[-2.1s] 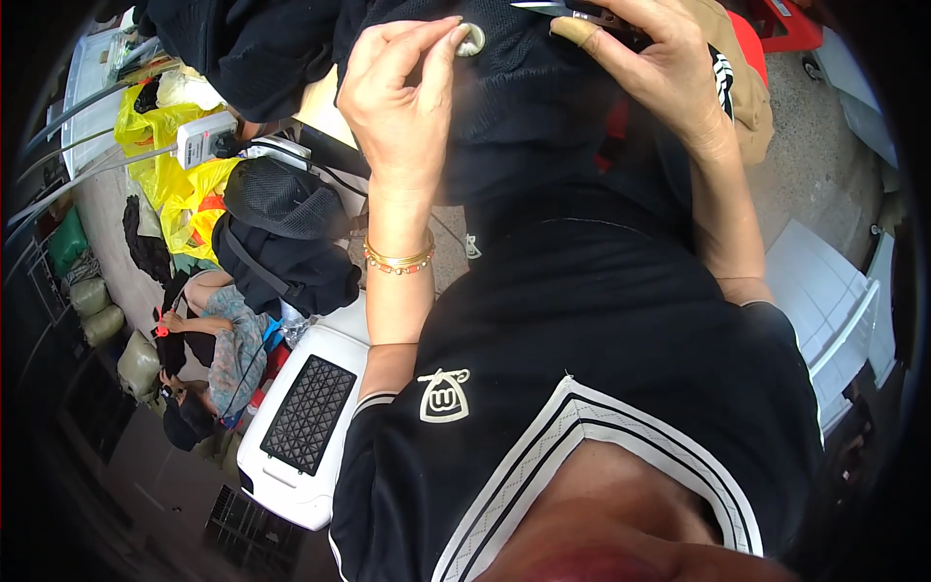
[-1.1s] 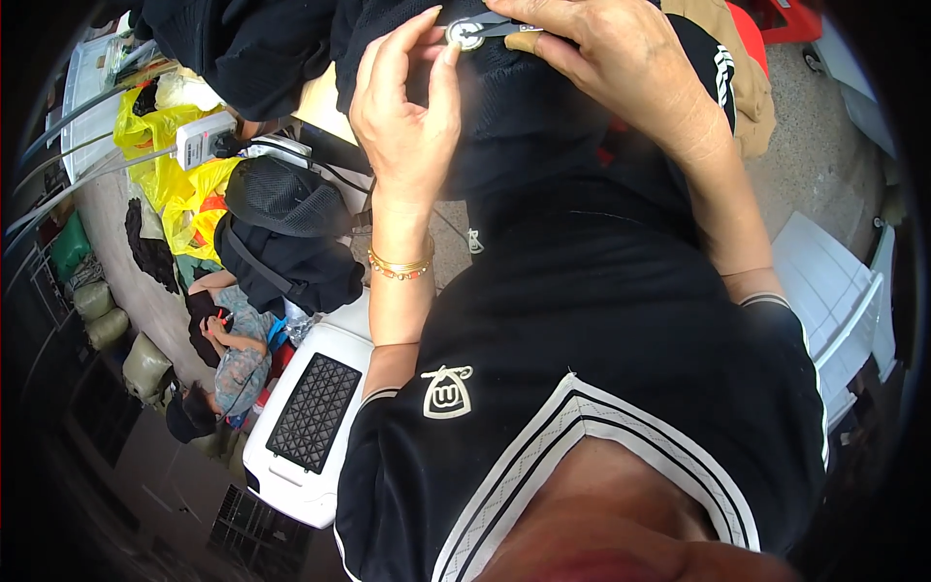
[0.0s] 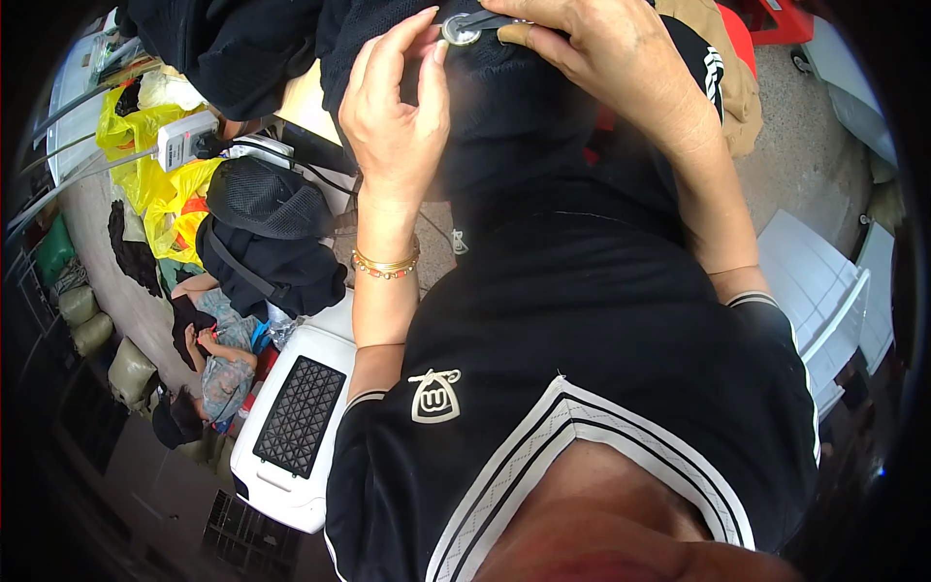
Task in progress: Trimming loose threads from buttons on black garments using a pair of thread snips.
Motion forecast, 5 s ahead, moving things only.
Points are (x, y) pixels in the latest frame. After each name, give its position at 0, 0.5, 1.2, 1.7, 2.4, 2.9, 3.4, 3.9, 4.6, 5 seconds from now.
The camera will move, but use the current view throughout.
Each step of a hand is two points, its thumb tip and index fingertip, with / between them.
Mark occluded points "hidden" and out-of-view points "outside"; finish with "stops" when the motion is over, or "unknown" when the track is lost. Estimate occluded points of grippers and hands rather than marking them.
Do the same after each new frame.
thread snips: (509, 20) (509, 20) (522, 9) (510, 14) (508, 15) (500, 12) (513, 9) outside outside outside
black knit cardigan with buttons: (477, 80) (474, 80) (474, 74) (470, 73) (467, 76) (468, 74) (468, 73) (482, 58) (521, 17) (523, 18)
left hand: (438, 46)/(432, 13) (436, 47)/(432, 16) (433, 35)/(433, 21) (425, 32)/(425, 25) (425, 32)/(427, 23) (424, 31)/(427, 23) (420, 28)/(422, 22) (462, 45)/(465, 5) outside outside
right hand: (509, 33)/(498, 2) (504, 30)/(486, 1) (524, 19)/outside (502, 25)/outside (502, 28)/outside (493, 19)/outside (512, 17)/outside outside outside outside

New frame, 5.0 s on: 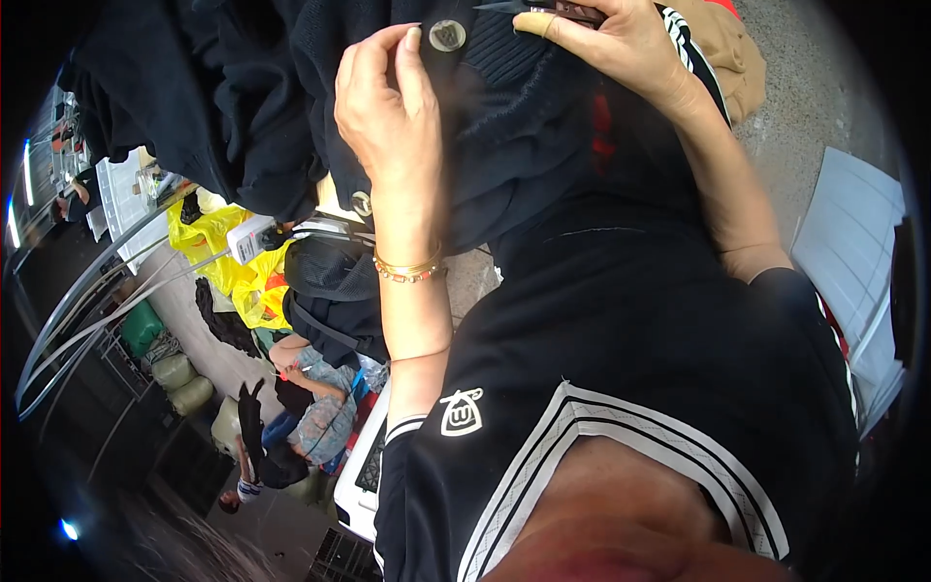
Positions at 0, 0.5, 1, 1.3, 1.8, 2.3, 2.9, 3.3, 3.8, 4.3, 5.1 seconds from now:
thread snips: (535, 7) (511, 30) (508, 30) (503, 34) (519, 20) (520, 24) (509, 40) (509, 46) stops
black knit cardigan with buttons: (458, 87) (465, 95) (464, 94) (469, 92) (467, 94) (465, 95) (461, 101) stops
left hand: (422, 35)/(411, 32) (455, 60)/(432, 56) (451, 63)/(437, 58) (461, 64)/(447, 62) (453, 52)/(428, 40) (455, 58)/(430, 41) (453, 73)/(442, 64) (457, 76)/(449, 68) unknown
right hand: (528, 23)/outside (515, 42)/(491, 5) (509, 43)/(490, 6) (496, 43)/(485, 10) (505, 33)/(489, 4) (520, 37)/(501, 6) (516, 52)/(494, 21) (516, 56)/(491, 25) stops

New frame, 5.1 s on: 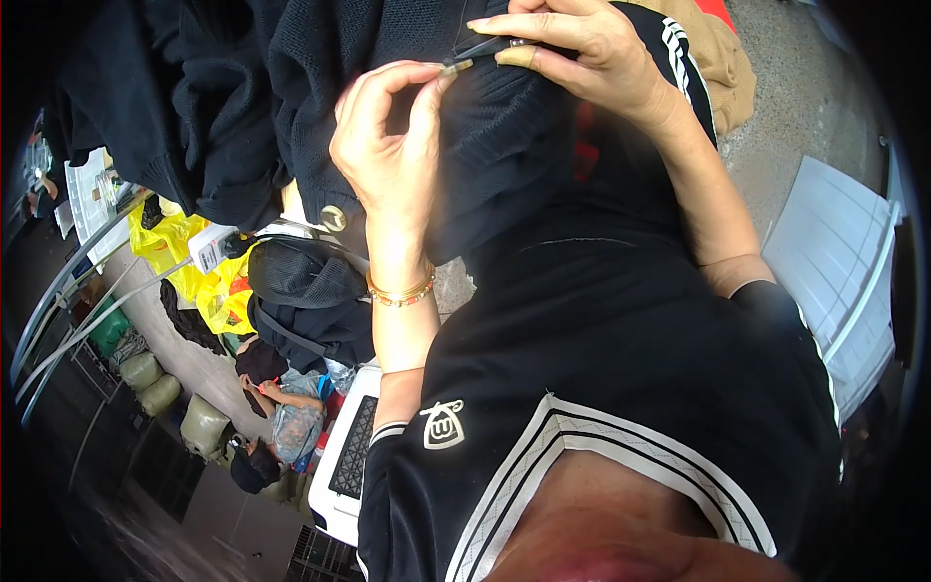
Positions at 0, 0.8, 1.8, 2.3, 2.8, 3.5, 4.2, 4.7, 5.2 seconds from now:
thread snips: (503, 45) (470, 46) (451, 25) (471, 24) (474, 41) (498, 46) (504, 52) stops
black knit cardigan with buttons: (448, 105) (378, 27) (346, 7) stops
left hand: (438, 78)/(429, 69) (430, 75)/(419, 75) outside unknown
right hand: (511, 53)/(488, 18) (474, 61)/(456, 29) (448, 49)/(434, 19) (467, 52)/(454, 24) (476, 64)/(458, 35) (500, 70)/(478, 37) (509, 76)/(486, 40) stops

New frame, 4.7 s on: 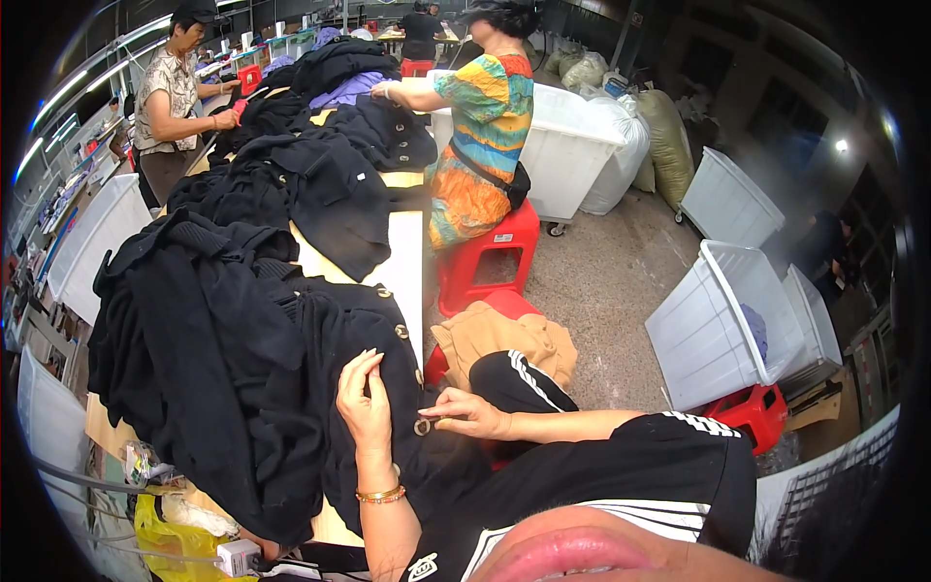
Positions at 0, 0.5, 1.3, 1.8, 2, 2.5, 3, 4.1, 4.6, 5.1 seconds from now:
thread snips: (433, 416) (432, 418) (432, 417) (430, 419) (430, 419) (429, 419) (430, 419) (433, 418) (448, 425) (454, 428)
black knit cardigan with buttons: (340, 400) (340, 400) (340, 400) (340, 400) (340, 400) (340, 400) (340, 400) (340, 400) (369, 445) (378, 484)
left hand: (373, 368)/(378, 358) (372, 368)/(376, 358) (369, 369)/(374, 359) (367, 370)/(373, 361) (366, 369)/(373, 360) (365, 369)/(372, 360) (366, 370)/(372, 360) (364, 366)/(374, 357) (283, 409)/(278, 395) (292, 501)/(281, 487)

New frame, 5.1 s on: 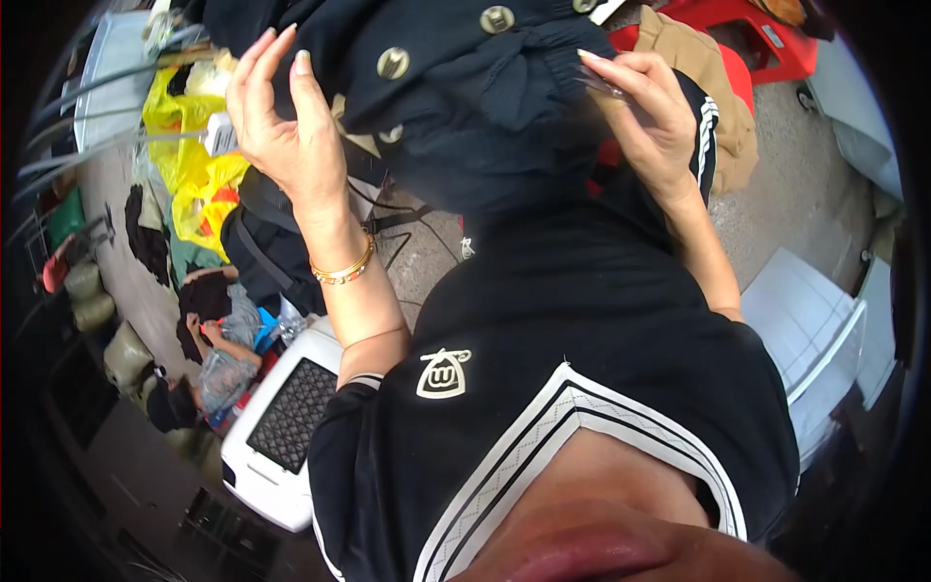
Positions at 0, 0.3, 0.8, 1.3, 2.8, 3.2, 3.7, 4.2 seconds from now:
thread snips: (605, 87) (565, 84) (510, 99) (475, 96) (476, 82) (488, 89) (519, 94) (512, 97)
black knit cardigan with buttons: (444, 80) (433, 97) (440, 106) (427, 131) (454, 118) (455, 121) stops
left hand: (303, 54)/(296, 31) (343, 98)/(340, 79) (374, 110)/(367, 104) (363, 173)/(360, 171) (418, 88)/(405, 64) (410, 101)/(406, 86) (433, 103)/(427, 87) (433, 107)/(430, 91)
right hand: (591, 89)/(584, 56) (553, 103)/(542, 62) (509, 117)/(489, 82) (477, 112)/(453, 75) (479, 94)/(465, 54) (488, 105)/(474, 63) (524, 113)/(508, 67) (516, 118)/(503, 67)

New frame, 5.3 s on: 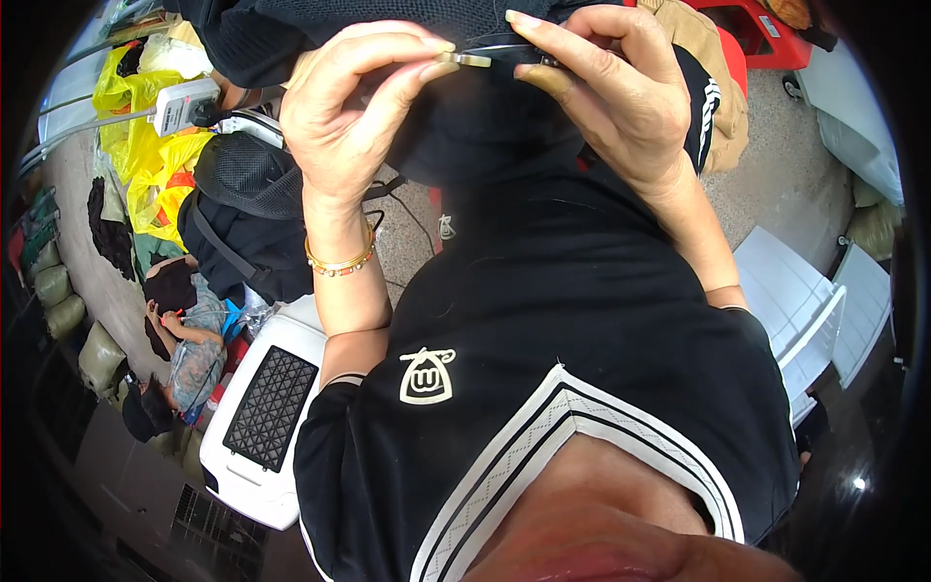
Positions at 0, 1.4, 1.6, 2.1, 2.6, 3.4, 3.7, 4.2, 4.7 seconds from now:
thread snips: (524, 52) (590, 23) (583, 25) (541, 19) (516, 10) hidden hidden (609, 21) (596, 31)
black knit cardigan with buttons: (458, 84) (478, 64) (478, 64) (478, 70) (469, 71) (478, 64) (496, 46) (501, 45) (508, 59)
left hand: (433, 63)/(430, 45) (405, 44)/(396, 19) (440, 35)/outside (432, 13)/outside (433, 16)/outside (448, 21)/outside (434, 18)/outside (457, 23)/outside (481, 41)/(467, 5)
right hand: (527, 78)/(519, 13) (575, 42)/outside (570, 46)/outside (542, 32)/outside (525, 23)/outside outside outside (609, 58)/outside (606, 73)/outside

